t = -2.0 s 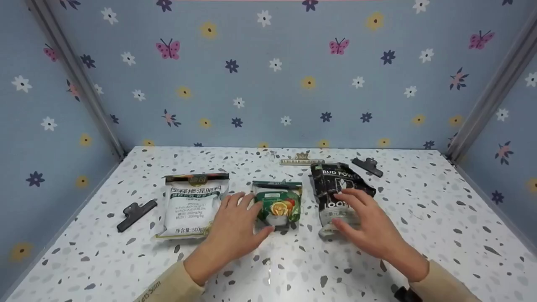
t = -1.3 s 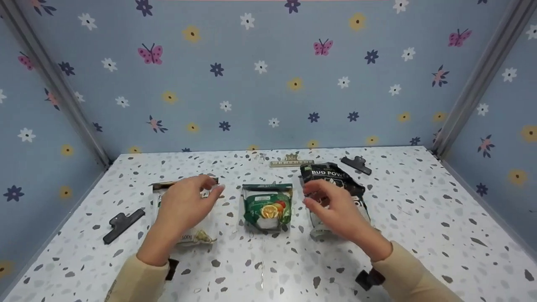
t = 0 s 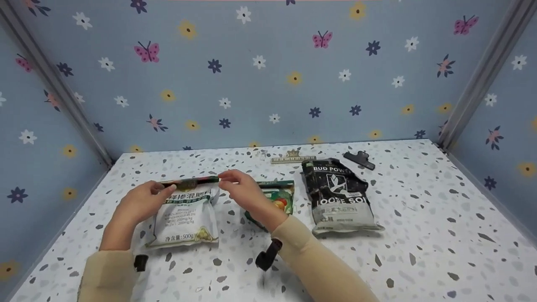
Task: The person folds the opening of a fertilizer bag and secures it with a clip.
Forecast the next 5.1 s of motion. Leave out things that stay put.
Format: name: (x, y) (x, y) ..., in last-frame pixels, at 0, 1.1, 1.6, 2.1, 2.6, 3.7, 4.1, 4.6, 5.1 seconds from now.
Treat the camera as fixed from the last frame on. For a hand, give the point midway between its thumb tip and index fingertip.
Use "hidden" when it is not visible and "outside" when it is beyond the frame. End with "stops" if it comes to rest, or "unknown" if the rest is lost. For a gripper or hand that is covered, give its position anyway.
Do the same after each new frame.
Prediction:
white fertilizer bag: (185, 211) (183, 212) (184, 212) (185, 214) (182, 214) (178, 212) (178, 205) (180, 199) (182, 199)
left hand: (164, 183) (155, 188) (153, 186) (153, 185) (149, 180) (137, 164) stops
right hand: (212, 176) (198, 194) (199, 195) (203, 193) (208, 189) (204, 192) (202, 183) stops

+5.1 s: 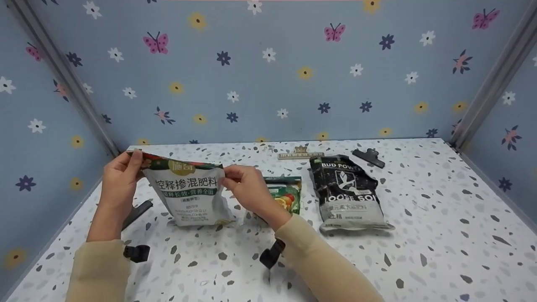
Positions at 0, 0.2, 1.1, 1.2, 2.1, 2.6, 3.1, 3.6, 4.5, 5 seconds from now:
left hand: (142, 152) (143, 153) (155, 157) (156, 157) (156, 158) (153, 160) stops
right hand: (212, 175) (213, 174) (214, 172) (215, 172) (202, 150) (160, 162) (167, 166) (174, 167) (198, 170) (204, 170)

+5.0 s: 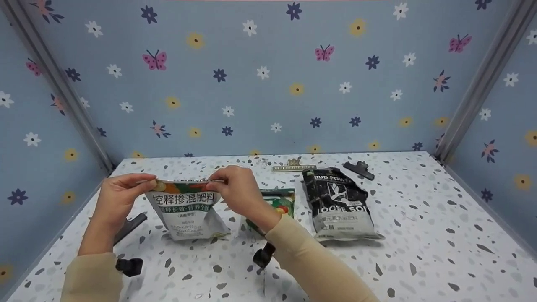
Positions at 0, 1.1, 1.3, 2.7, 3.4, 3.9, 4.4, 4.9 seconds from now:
black bag clip: (130, 227) (130, 227) (130, 227) (130, 227) (127, 225) (125, 223) (129, 208) (135, 183)
left hand: (152, 176) (151, 176) (151, 176) (117, 213) unknown

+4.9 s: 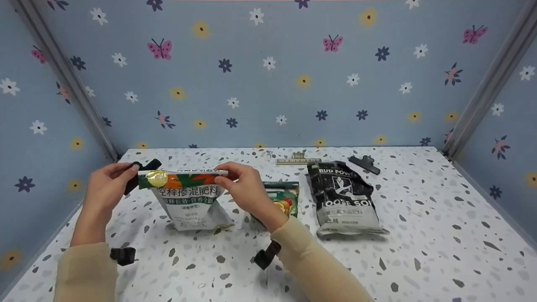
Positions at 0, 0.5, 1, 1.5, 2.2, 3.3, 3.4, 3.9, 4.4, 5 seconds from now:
black bag clip: (139, 173) (141, 163) (149, 157) (169, 163) (182, 167) (186, 172) (186, 173) (185, 172) (186, 170) (188, 167)
left hand: (131, 162) (124, 151) (134, 143) (158, 149) (175, 155) (182, 160) (182, 159) (164, 155) (155, 173) (162, 180)

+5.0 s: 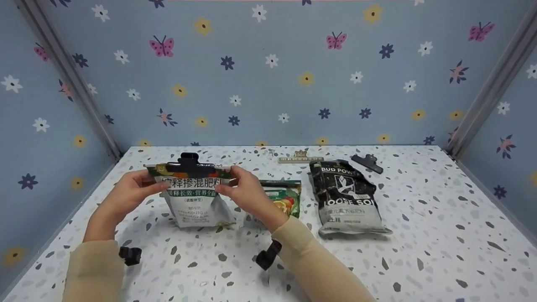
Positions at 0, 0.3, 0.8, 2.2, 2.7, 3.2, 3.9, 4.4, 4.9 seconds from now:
white fertilizer bag: (193, 196) (194, 195) (196, 194) (194, 198) (192, 205) (190, 207) (194, 206) (185, 206) (185, 206)
black bag clip: (190, 165) (192, 163) (193, 159) (196, 158) (200, 168) (200, 172) stops
left hand: (164, 178) (167, 177) (167, 175) (169, 178) (163, 180) (166, 186) (165, 178) (212, 167) (258, 168)
right hand: (211, 177) (209, 187) (210, 189) (211, 187) (206, 197) (207, 199) (214, 184) (259, 169) (292, 168)

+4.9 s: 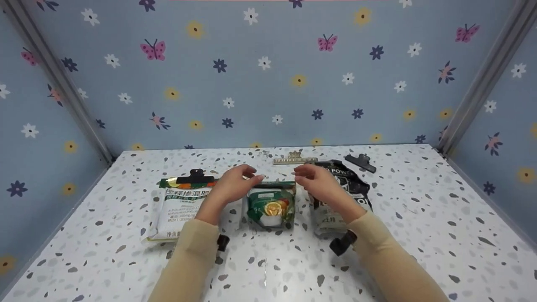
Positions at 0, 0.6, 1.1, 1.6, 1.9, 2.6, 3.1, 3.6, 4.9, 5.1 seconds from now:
small green fertilizer bag: (271, 206) (271, 207) (271, 205) (271, 202) (272, 202) (271, 200) (272, 193) (274, 195) stops
right hand: (286, 170) (286, 176) (284, 178) (288, 173) (290, 170) (291, 170) (293, 168) (293, 166) (279, 162) (262, 167)

